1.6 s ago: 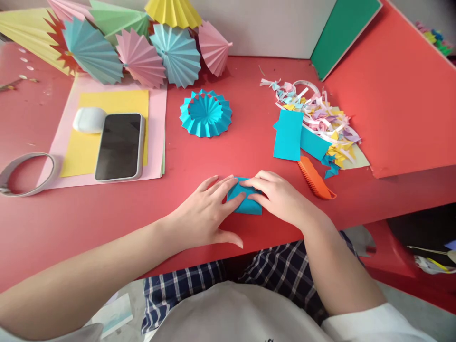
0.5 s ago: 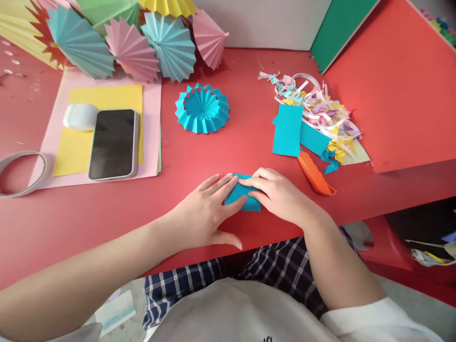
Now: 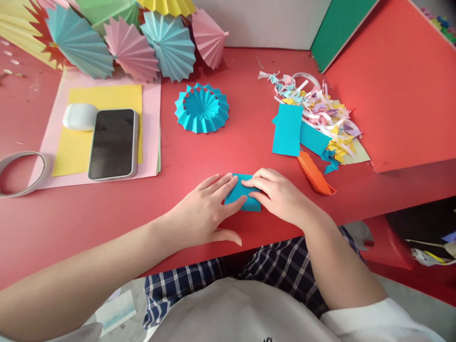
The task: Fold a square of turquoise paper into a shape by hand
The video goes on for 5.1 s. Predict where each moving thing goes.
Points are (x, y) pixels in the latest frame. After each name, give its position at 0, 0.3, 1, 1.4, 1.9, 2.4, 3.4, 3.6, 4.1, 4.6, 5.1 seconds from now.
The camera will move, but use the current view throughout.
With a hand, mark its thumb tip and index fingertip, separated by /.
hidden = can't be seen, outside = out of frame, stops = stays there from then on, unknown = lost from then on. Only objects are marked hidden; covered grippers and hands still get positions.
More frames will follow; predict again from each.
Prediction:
left hand: (240, 245)/(245, 197) (241, 246)/(246, 195) (244, 245)/(251, 196) (243, 245)/(251, 197) (246, 245)/(250, 197) (242, 240)/(250, 196) (243, 239)/(238, 191) (244, 231)/(235, 189) (230, 203)/(230, 187) (222, 190)/(222, 180) (214, 178)/(217, 171)
right hand: (252, 191)/(242, 185) (252, 191)/(242, 184) (254, 187)/(239, 182) (274, 196)/(259, 190) (256, 196)/(244, 185) (253, 202)/(255, 186) (249, 188)/(251, 174) (249, 188)/(252, 174) (247, 179)/(253, 173) (243, 187)/(251, 180) (243, 189)/(253, 185)

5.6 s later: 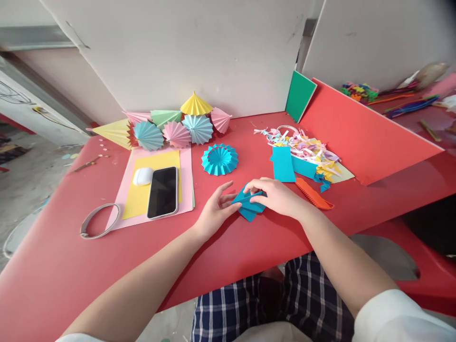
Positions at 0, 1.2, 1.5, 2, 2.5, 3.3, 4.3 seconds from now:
left hand: (241, 203)/(233, 183) (240, 195)/(240, 194) (243, 197)/(242, 199) (242, 196)/(240, 200) (239, 196)/(238, 201) (244, 199)/(240, 202) (233, 191)/(234, 196)
right hand: (253, 198)/(245, 194) (247, 193)/(247, 189) (247, 196)/(242, 186) (250, 198)/(246, 183) (255, 198)/(250, 182) (246, 198)/(240, 184) (249, 195)/(244, 181)

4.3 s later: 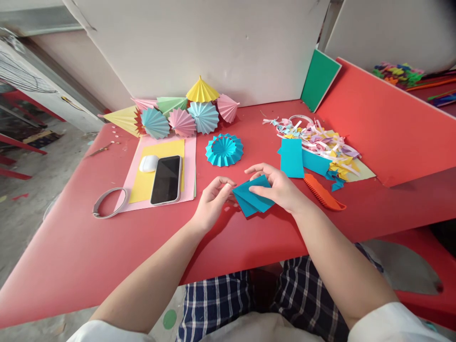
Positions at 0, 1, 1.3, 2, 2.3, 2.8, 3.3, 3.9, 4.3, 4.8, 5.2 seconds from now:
folded turquoise paper square: (253, 196) (255, 195) (251, 191) (251, 189) (248, 185) (252, 178) (245, 181) (244, 179) (243, 183) (250, 188) (234, 175)
left hand: (233, 183)/(234, 189) (238, 190)/(233, 195) (233, 187)/(228, 192) (237, 189)/(229, 193) (234, 187)/(225, 190) (242, 193)/(233, 189) (240, 193)/(222, 163) (241, 195)/(224, 163) (243, 198)/(235, 174) (242, 192)/(238, 194) (227, 179)/(226, 185)
right hand: (250, 188)/(246, 174) (253, 192)/(247, 171) (263, 184)/(259, 164) (253, 176)/(253, 178) (252, 182)/(252, 179) (260, 170)/(264, 152) (254, 175)/(259, 157) (253, 176)/(254, 171) (252, 177)/(250, 175) (252, 180)/(252, 172) (247, 183)/(252, 178)

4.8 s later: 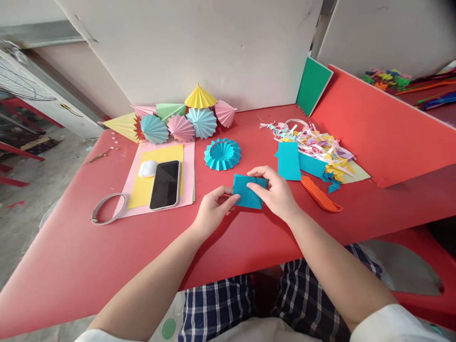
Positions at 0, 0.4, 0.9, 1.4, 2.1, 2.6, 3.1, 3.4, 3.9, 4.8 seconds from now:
folded turquoise paper square: (248, 191) (232, 179) (232, 179) (230, 178) (231, 181) (237, 182) (239, 190) (237, 195) stops
left hand: (240, 196)/(236, 197) (225, 183)/(224, 189) (235, 189)/(239, 187) (232, 190)/(239, 187) (235, 195)/(238, 191) (229, 190)/(221, 189) (237, 196)/(228, 176) (239, 196)/(227, 171) stops
right hand: (249, 183)/(249, 176) (245, 186)/(250, 181) (248, 183)/(244, 182) (242, 191)/(237, 174) (243, 191)/(237, 179) (245, 186)/(242, 178) (248, 183)/(247, 165) (246, 188)/(243, 167) (247, 186)/(243, 167) (251, 183)/(252, 159)

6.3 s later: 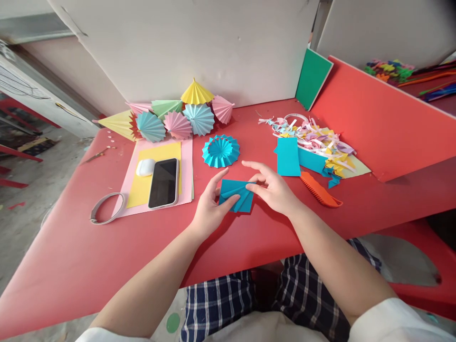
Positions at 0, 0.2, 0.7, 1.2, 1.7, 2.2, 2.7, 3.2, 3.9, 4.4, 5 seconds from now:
folded turquoise paper square: (237, 196) (236, 195) (233, 193) (233, 193) (231, 192) (231, 192) (232, 191) (225, 189) (229, 182) (229, 183) (236, 179)
left hand: (239, 196)/(227, 170) (238, 194)/(227, 169) (235, 192)/(224, 168) (235, 190)/(223, 167) (233, 189)/(221, 168) (232, 188)/(219, 168) (232, 189)/(220, 167) (226, 185)/(206, 164) (231, 189)/(205, 162) (230, 189)/(207, 163) (229, 187)/(224, 183)
right hand: (248, 184)/(242, 162) (251, 179)/(243, 161) (253, 176)/(247, 161) (242, 191)/(244, 158) (236, 194)/(245, 159) (231, 203)/(245, 161) (242, 183)/(248, 158) (238, 192)/(234, 181) (236, 191)/(236, 191) (236, 191)/(237, 190) (242, 183)/(249, 162)

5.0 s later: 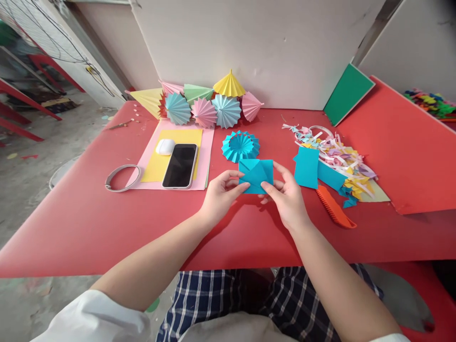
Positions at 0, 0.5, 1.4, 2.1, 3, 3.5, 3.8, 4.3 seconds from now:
left hand: (249, 183)/(243, 179) (249, 183)/(244, 179) (253, 190)/(247, 185) (251, 190)/(251, 187) (244, 182)/(244, 182) (246, 187)/(249, 188) (244, 191)/(248, 192) (247, 189)/(245, 188)
right hand: (263, 182)/(271, 163) (262, 183)/(271, 163) (262, 188)/(259, 181) (261, 190)/(255, 188) (272, 186)/(268, 188) (268, 182)/(267, 168) (266, 185)/(264, 171) (267, 182)/(263, 182)

